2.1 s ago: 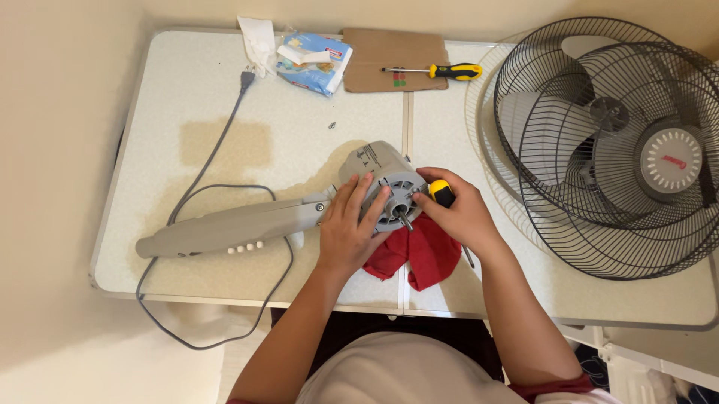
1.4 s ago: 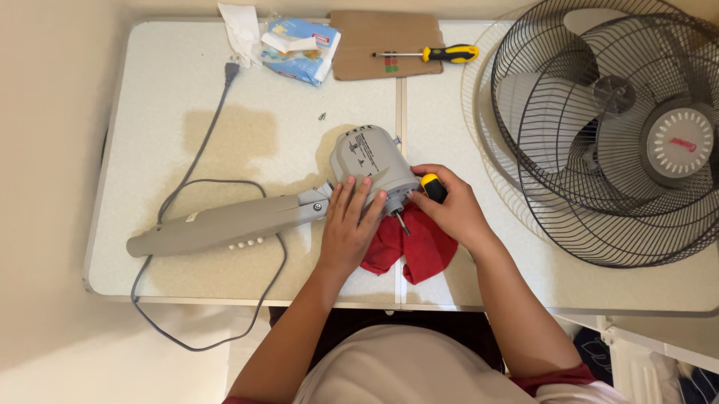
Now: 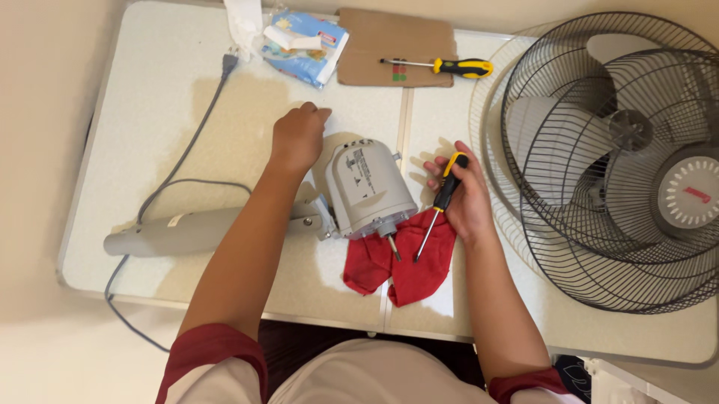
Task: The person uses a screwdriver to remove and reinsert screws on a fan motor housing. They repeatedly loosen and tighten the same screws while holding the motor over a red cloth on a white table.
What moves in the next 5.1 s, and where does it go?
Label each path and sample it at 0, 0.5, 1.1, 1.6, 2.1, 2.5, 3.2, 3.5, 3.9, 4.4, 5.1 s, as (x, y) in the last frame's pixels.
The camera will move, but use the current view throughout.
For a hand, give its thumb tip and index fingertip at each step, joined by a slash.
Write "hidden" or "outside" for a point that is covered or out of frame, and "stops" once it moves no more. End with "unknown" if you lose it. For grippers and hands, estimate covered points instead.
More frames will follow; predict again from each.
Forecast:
grey fan motor with stand column: (365, 189) (365, 189) (365, 189) (365, 189) (365, 189) (365, 189) (365, 189) (365, 189) (365, 189) (380, 189) (376, 182)
yellow and black screwdriver: (443, 200) (444, 198) (443, 197) (442, 190) (477, 188) (503, 239) (505, 247) (498, 244) (488, 234) (497, 236) (510, 241)
small metal screw: hidden hidden hidden (315, 137) (364, 217) (400, 250) (405, 257) (405, 252) (400, 228) (411, 223) (418, 216)
left hand: (314, 126)/(327, 114) (317, 132)/(324, 125) (324, 135)/(325, 133) (328, 139)/(328, 126) (358, 222)/(359, 209) (386, 251)/(383, 231) (400, 260)/(390, 236) (401, 256)/(393, 236) (396, 258)/(385, 224) (388, 233)/(372, 150) (375, 202)/(366, 128)
right hand: (457, 166)/(458, 143) (456, 167)/(457, 143) (457, 165)/(457, 142) (470, 159)/(461, 151) (524, 174)/(525, 160) (571, 238)/(577, 218) (577, 249)/(581, 229) (570, 246)/(570, 225) (532, 238)/(543, 215) (540, 245)/(553, 225) (556, 252)/(576, 239)

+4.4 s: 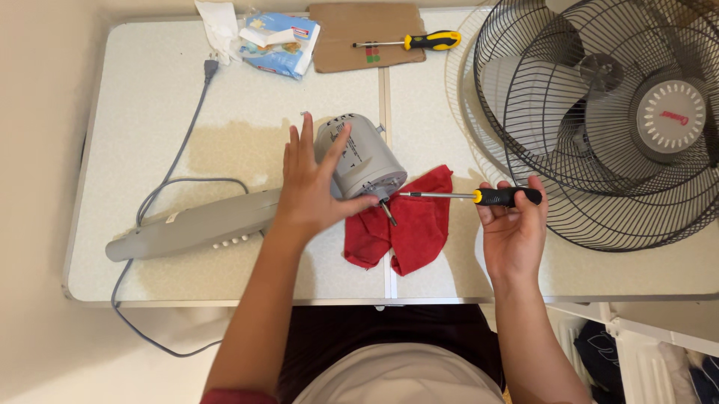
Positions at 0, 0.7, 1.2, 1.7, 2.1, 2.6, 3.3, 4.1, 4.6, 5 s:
yellow and black screwdriver: (481, 196) (493, 198) (494, 196) (478, 191) (476, 190) (463, 190) (409, 200) (403, 188) stops
small metal screw: (395, 194) (401, 186) (395, 175) (372, 174) (374, 173) (370, 173) (360, 167) stops
left hand: (374, 206)/(346, 126) (356, 176)/(340, 110) (342, 154)/(334, 112) (334, 130)/(342, 137) (343, 138)/(351, 125) stops
right hand: (522, 196)/(533, 177) (536, 199)/(556, 186) (536, 199)/(562, 190) (502, 196)/(549, 185) (483, 195)/(547, 180) (462, 193)/(526, 178) (395, 226)/(419, 185) (412, 213)/(410, 164) (416, 205)/(431, 154) (404, 202)/(422, 171)

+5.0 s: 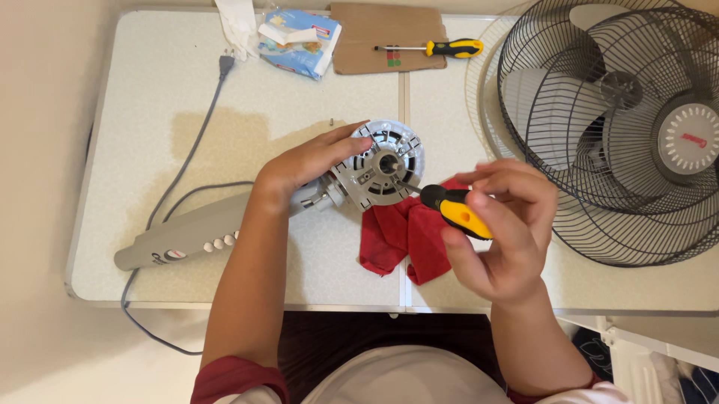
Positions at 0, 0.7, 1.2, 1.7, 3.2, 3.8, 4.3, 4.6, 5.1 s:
yellow and black screwdriver: (447, 204) (451, 200) (451, 198) (451, 199) (443, 201) (443, 196) (445, 199) (438, 206) (449, 225)
small metal screw: (399, 183) (403, 186) (401, 186) (402, 187) (398, 186) (398, 187) (399, 190) (396, 194) (389, 198)
right hand: (441, 222)/(470, 194) (462, 216)/(475, 191) (454, 217)/(476, 194) (455, 214)/(476, 195) (467, 222)/(467, 191) (437, 214)/(469, 196) (445, 213)/(471, 194) (441, 231)/(453, 202) (424, 224)/(470, 146)

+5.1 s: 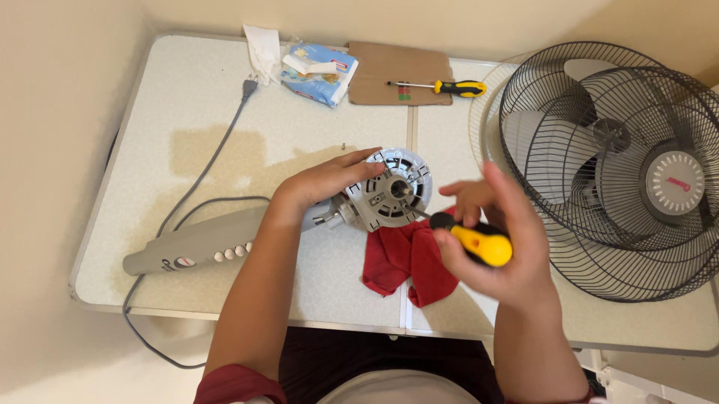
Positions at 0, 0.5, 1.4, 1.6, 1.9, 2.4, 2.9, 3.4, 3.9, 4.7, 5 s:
yellow and black screwdriver: (461, 233) (476, 207) (452, 199) (463, 195) (464, 195) (471, 186) (475, 202) (460, 207) (480, 228) (475, 222) (474, 225)
right hand: (436, 234)/(482, 163) (451, 185)/(464, 177) (423, 197)/(420, 208) (445, 181)/(429, 189) (498, 176)/(461, 164) (448, 179)/(438, 196) (509, 170)/(485, 178) (481, 209)/(441, 205) (469, 239)/(483, 259) (465, 208)/(473, 243) (467, 210)/(464, 239)

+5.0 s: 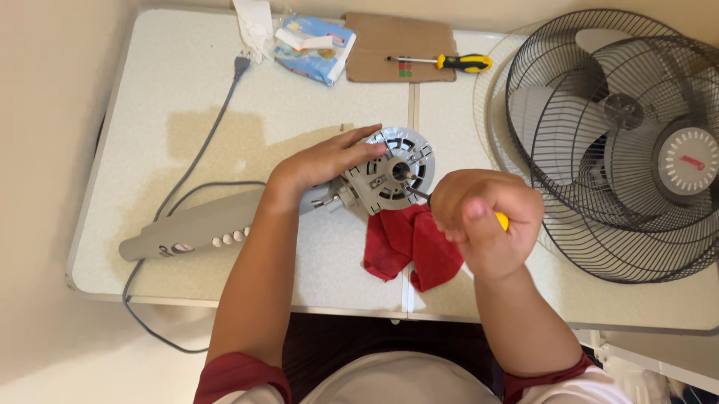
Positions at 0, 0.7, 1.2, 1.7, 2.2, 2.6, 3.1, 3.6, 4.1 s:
yellow and black screwdriver: (477, 214) (482, 183) (470, 187) (483, 181) (477, 198) (461, 181) (474, 173) (477, 192) (480, 188)
right hand: (470, 199)/(467, 229) (477, 162)/(478, 200) (491, 153)/(472, 165) (458, 163)/(476, 198) (500, 162)/(479, 198) (483, 180)/(445, 110) (455, 158)/(465, 185) (486, 156)/(477, 185) (486, 160)/(469, 166)

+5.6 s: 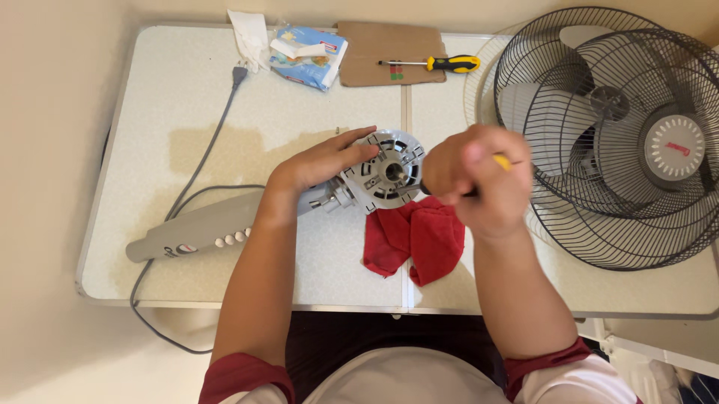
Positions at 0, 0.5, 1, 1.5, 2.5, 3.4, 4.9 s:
yellow and black screwdriver: (474, 175) (463, 223) (457, 244) (458, 241) (482, 183) (489, 158) (483, 200)
small metal screw: (337, 130) (337, 130) (337, 130) (337, 130) (337, 130) hidden (386, 181)
left hand: (377, 151)/(374, 131) (376, 154)/(372, 130) (378, 161)/(373, 132) (383, 192)/(372, 134) (389, 199)/(374, 138) (323, 135)/(333, 130) (377, 186)/(371, 175)
right hand: (476, 147)/(471, 183) (429, 222)/(423, 183) (413, 243)/(402, 198) (417, 232)/(423, 216) (465, 187)/(474, 166) (522, 158)/(544, 151) (543, 201)/(535, 188)

